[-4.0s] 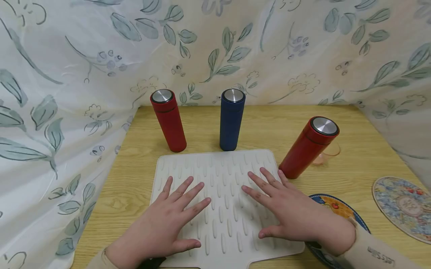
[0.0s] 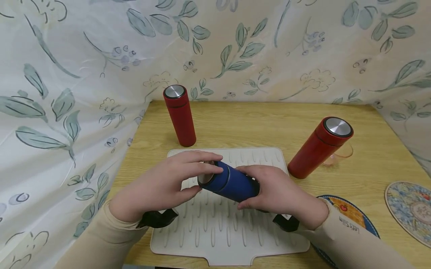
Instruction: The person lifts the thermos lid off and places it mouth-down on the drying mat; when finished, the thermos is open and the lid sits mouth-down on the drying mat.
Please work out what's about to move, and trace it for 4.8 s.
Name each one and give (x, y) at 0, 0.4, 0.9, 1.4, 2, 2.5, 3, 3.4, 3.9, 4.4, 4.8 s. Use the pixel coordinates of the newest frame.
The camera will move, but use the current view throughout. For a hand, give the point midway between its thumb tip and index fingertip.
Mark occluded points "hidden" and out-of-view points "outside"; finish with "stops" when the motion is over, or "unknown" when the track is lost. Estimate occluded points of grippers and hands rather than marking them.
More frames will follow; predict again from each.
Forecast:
blue thermos body: (240, 186) (238, 188) (237, 189) (240, 186) (239, 178) (249, 128) (243, 121) (240, 121) (241, 125) (238, 128) (242, 124)
blue thermos lid: (213, 176) (210, 175) (208, 178) (211, 176) (196, 167) (178, 162) (176, 167) (176, 162) (177, 167) (172, 169) (176, 168)
left hand: (213, 182) (214, 175) (211, 178) (209, 184) (197, 163) (183, 162) (183, 167) (184, 163) (184, 167) (180, 168) (183, 166)
right hand: (237, 189) (235, 191) (234, 191) (236, 189) (239, 182) (248, 124) (244, 116) (242, 117) (241, 120) (240, 123) (250, 128)

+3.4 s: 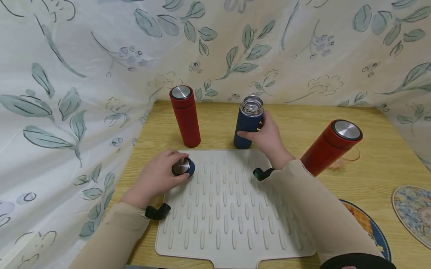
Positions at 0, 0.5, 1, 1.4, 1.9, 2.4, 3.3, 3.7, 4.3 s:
blue thermos lid: (183, 167) (185, 174) (178, 176) (183, 174) (187, 177) stops
glossy red thermos body: (324, 154) (324, 154) (324, 154) (324, 154) (324, 154) (324, 154) (321, 164) (297, 181) (261, 208)
glossy red thermos lid: (345, 133) (345, 133) (345, 133) (345, 133) (345, 133) (345, 133) (337, 141) (281, 165) (232, 206)
left hand: (190, 167) (190, 170) (186, 171) (189, 169) (197, 178) (204, 192) (212, 202) (210, 193) (233, 214)
right hand: (248, 121) (248, 124) (247, 126) (257, 132) (322, 149) (351, 145) (332, 156) (292, 177) (252, 209)

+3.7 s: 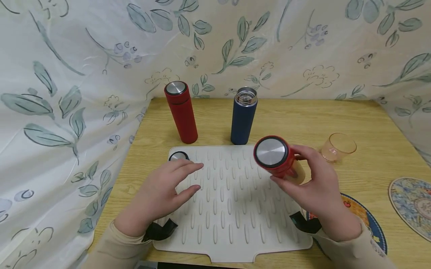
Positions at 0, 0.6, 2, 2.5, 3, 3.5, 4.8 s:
glossy red thermos body: (286, 166) (250, 191) (250, 194) (253, 187) (253, 187) (251, 188) (259, 177)
glossy red thermos lid: (273, 153) (223, 191) (222, 194) (228, 186) (225, 188) (222, 187) (213, 179)
left hand: (203, 179) (222, 197) (229, 196) (229, 194) (230, 193) (229, 191) (218, 180)
right hand: (283, 163) (243, 194) (242, 195) (245, 189) (243, 190) (242, 190) (257, 180)

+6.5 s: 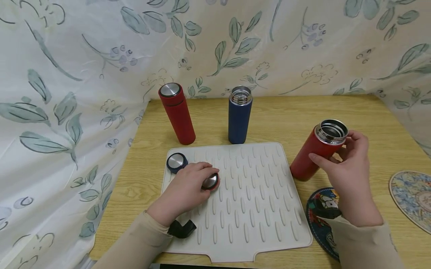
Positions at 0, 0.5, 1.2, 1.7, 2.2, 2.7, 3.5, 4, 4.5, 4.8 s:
matte red thermos body: (180, 120) (180, 120) (180, 120) (180, 120) (180, 120) (177, 121) (205, 133) (228, 171) (242, 185) (242, 190)
matte red thermos lid: (171, 93) (171, 93) (171, 93) (171, 93) (171, 93) (170, 94) (194, 97) (206, 143) (214, 179) (214, 187)
left hand: (215, 181) (216, 182) (212, 179) (189, 176) (170, 166) (168, 153) (181, 136) (211, 145) (215, 183) (215, 190)
right hand: (331, 141) (332, 143) (359, 162) (225, 141) (187, 110) (178, 110) (204, 118) (221, 159) (233, 186) (234, 192)

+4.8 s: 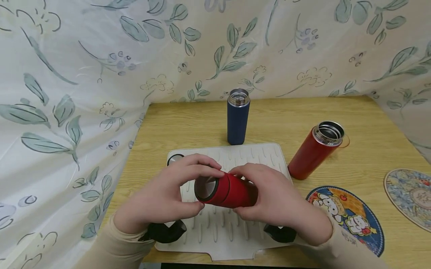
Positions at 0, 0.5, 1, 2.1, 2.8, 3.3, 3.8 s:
matte red thermos body: (240, 192) (241, 197) (243, 187) (243, 182) (243, 181) (241, 183) (248, 169)
matte red thermos lid: (211, 188) (211, 192) (216, 182) (216, 179) (217, 178) (211, 180) (191, 173)
left hand: (213, 191) (216, 195) (221, 187) (219, 187) (221, 188) (219, 182) (198, 174)
right hand: (232, 194) (233, 198) (237, 188) (237, 184) (239, 183) (236, 184) (248, 171)

